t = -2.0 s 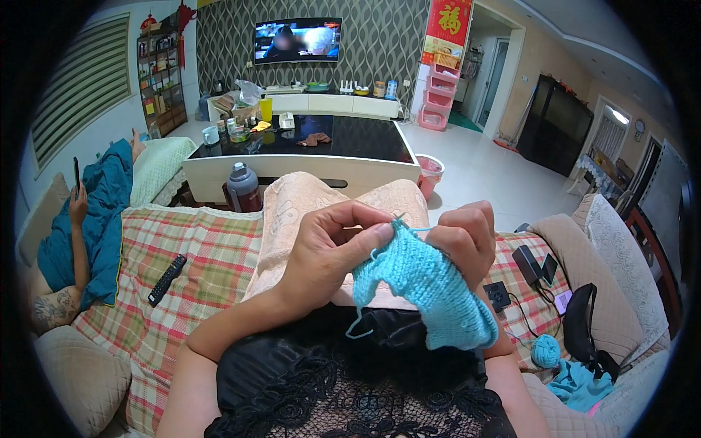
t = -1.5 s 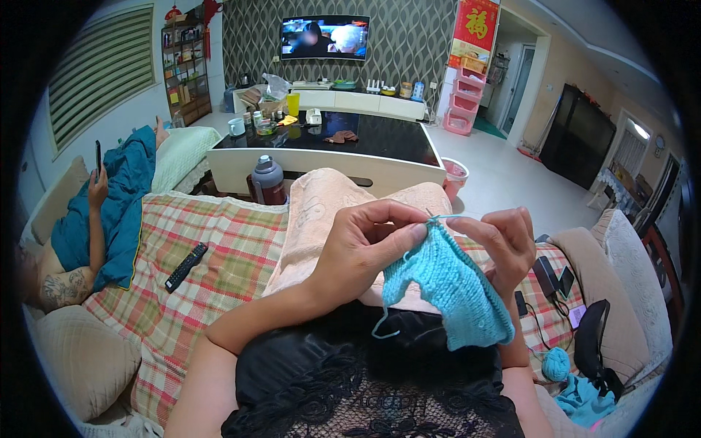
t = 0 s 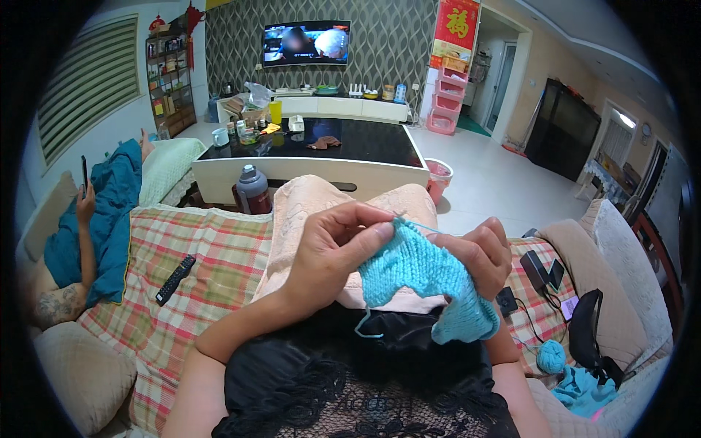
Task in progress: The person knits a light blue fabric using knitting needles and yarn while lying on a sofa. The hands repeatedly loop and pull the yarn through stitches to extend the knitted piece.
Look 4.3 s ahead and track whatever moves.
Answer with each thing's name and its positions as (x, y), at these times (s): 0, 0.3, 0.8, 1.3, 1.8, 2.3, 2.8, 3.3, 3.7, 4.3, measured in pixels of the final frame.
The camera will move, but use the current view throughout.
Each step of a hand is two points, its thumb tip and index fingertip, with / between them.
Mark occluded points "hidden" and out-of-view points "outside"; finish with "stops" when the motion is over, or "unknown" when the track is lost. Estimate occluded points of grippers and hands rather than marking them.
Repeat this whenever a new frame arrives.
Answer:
left hand: (386, 232)/(396, 218) (393, 241)/(404, 226) (386, 230)/(394, 215) (392, 242)/(403, 226) (386, 231)/(395, 219) (389, 234)/(397, 220) (397, 244)/(410, 232) (386, 232)/(395, 219) (394, 243)/(403, 231) (391, 240)/(404, 224)
right hand: (418, 270)/(435, 238) (404, 243)/(423, 217) (411, 266)/(429, 223) (418, 266)/(431, 238) (414, 260)/(433, 235) (410, 252)/(422, 216) (418, 263)/(440, 236) (411, 266)/(433, 241) (395, 245)/(409, 210) (415, 268)/(431, 237)

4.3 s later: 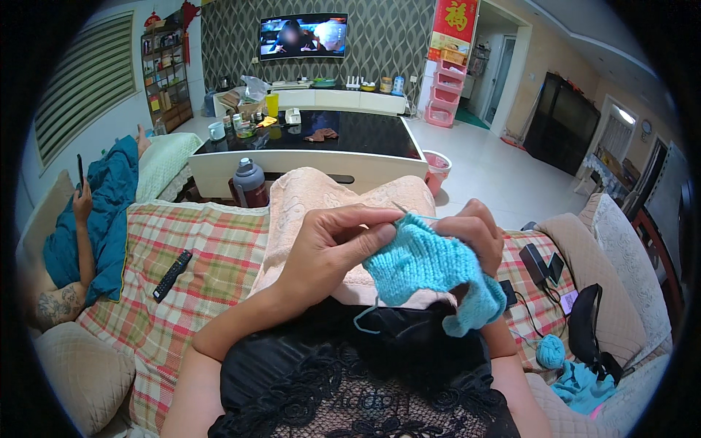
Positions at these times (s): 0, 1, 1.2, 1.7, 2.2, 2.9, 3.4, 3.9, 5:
light blue knitting on needles: (436, 265) (431, 260) (437, 270) (432, 262) (426, 268) (432, 264) (436, 283) (429, 263) (391, 285)
left hand: (388, 233)/(401, 216) (380, 219)/(388, 206) (386, 232)/(396, 222) (382, 225)/(393, 212) (384, 224)/(390, 209) (384, 222)/(397, 206) (395, 244)/(407, 234) (383, 223)/(393, 212) (376, 225)/(377, 232)
right hand: (412, 261)/(429, 229) (408, 255)/(423, 216) (406, 260)/(417, 229) (409, 256)/(429, 228) (406, 256)/(422, 217) (417, 262)/(435, 235) (389, 235)/(408, 211) (415, 260)/(425, 228) (452, 273)/(461, 273)

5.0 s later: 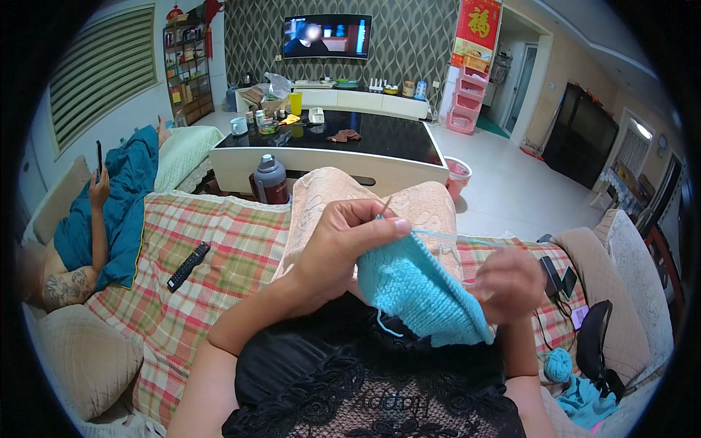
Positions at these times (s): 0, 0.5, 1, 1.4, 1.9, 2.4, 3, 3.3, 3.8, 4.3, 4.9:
light blue knitting on needles: (418, 289) (428, 313) (430, 313) (433, 322) (458, 306) (442, 315) (477, 273) (472, 271) (464, 278) (461, 285) (462, 276)
left hand: (408, 229)/(408, 236) (431, 256)/(428, 264) (429, 254)/(429, 261) (433, 260)/(433, 265) (434, 248)/(441, 251) (432, 255)/(435, 256) (419, 242)/(439, 220) (418, 234)/(435, 219) (417, 229)/(427, 222) (417, 235)/(423, 225) (420, 227)/(427, 210)
right hand: (475, 280)/(484, 282) (482, 191)/(474, 168) (446, 269)/(448, 277) (445, 277)/(465, 282) (446, 269)/(468, 268) (447, 274)/(459, 266) (452, 248)/(476, 226) (446, 248)/(471, 226) (438, 257)/(462, 232) (435, 253)/(455, 238) (438, 256)/(455, 231)

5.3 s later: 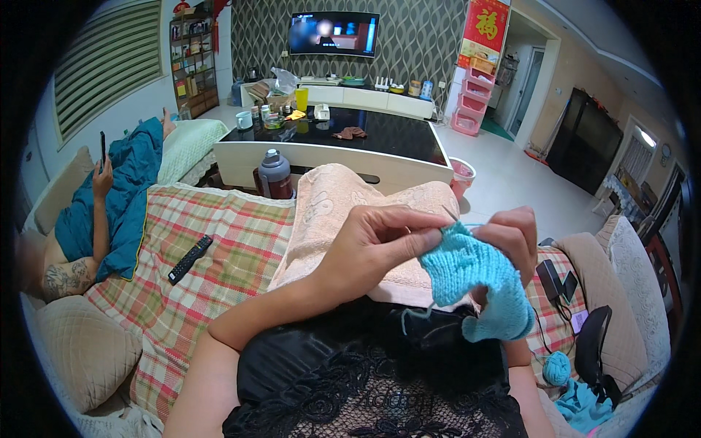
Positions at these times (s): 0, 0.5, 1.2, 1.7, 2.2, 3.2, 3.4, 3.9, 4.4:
light blue knitting on needles: (478, 274) (470, 276) (476, 280) (472, 275) (465, 279) (473, 276) (473, 290) (475, 274) (475, 271)
left hand: (432, 238)/(446, 225) (431, 231)/(439, 221) (430, 233)/(441, 222) (427, 226)/(437, 214) (429, 231)/(437, 216) (428, 226)/(438, 217) (435, 243)/(445, 232) (426, 230)/(436, 220) (423, 224)/(434, 213)
right hand: (450, 257)/(469, 240) (443, 249)/(468, 235) (442, 266)/(459, 237) (445, 259)/(466, 239) (435, 246)/(457, 212) (443, 259)/(467, 236) (428, 243)/(448, 221) (444, 262)/(456, 231) (449, 263)/(470, 245)

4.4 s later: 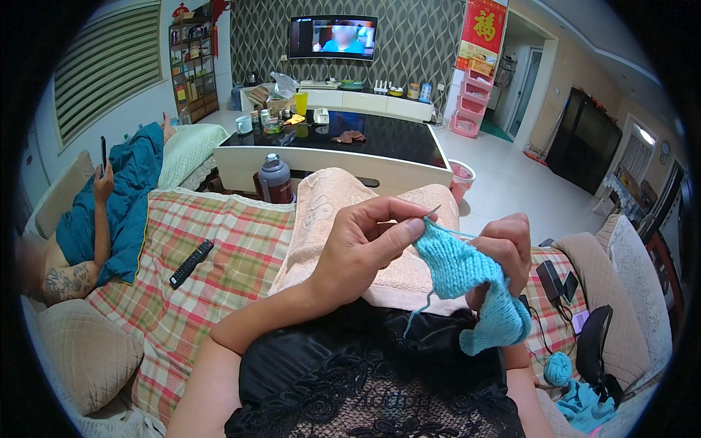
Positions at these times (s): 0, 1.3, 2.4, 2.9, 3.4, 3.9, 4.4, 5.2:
light blue knitting on needles: (471, 274) (475, 277) (485, 277) (468, 285) (477, 267) (464, 276) (436, 290) (465, 295)
left hand: (419, 227)/(430, 216) (416, 227)/(430, 215) (423, 234)/(437, 222) (426, 240)/(436, 229) (420, 229)/(430, 216) (422, 224)/(432, 219) (408, 222)/(409, 225) (427, 238)/(425, 243)
right hand: (445, 266)/(466, 247) (444, 264)/(467, 244) (448, 261)/(470, 239) (430, 242)/(453, 222) (444, 257)/(455, 230) (434, 250)/(457, 239) (417, 276)/(413, 285) (442, 252)/(465, 254)

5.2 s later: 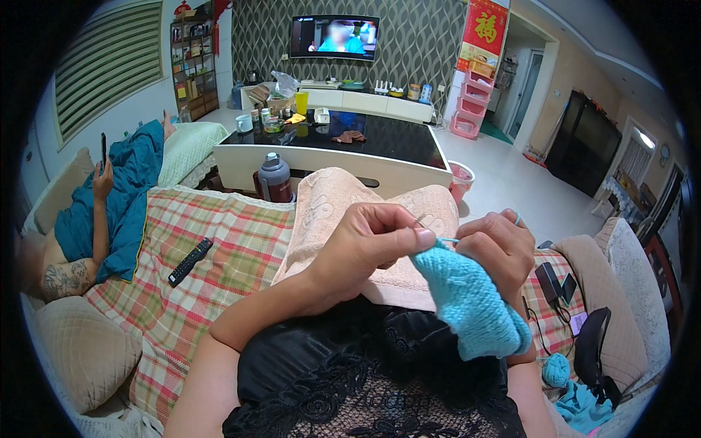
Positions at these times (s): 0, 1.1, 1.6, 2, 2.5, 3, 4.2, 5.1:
light blue knitting on needles: (467, 296) (477, 279) (476, 285) (458, 298) (486, 285) (474, 283) (481, 279) (487, 270)
left hand: (429, 238)/(427, 243) (419, 225)/(431, 213) (416, 226)/(427, 213) (426, 245)/(435, 229) (423, 235)/(434, 222) (414, 226)/(427, 211) (418, 227)/(433, 214) (416, 222)/(422, 210)
right hand: (443, 252)/(466, 255) (442, 239)/(462, 220) (441, 253)/(457, 238) (426, 239)/(440, 209) (440, 258)/(455, 229) (440, 252)/(461, 235) (440, 263)/(459, 239) (444, 255)/(458, 221)

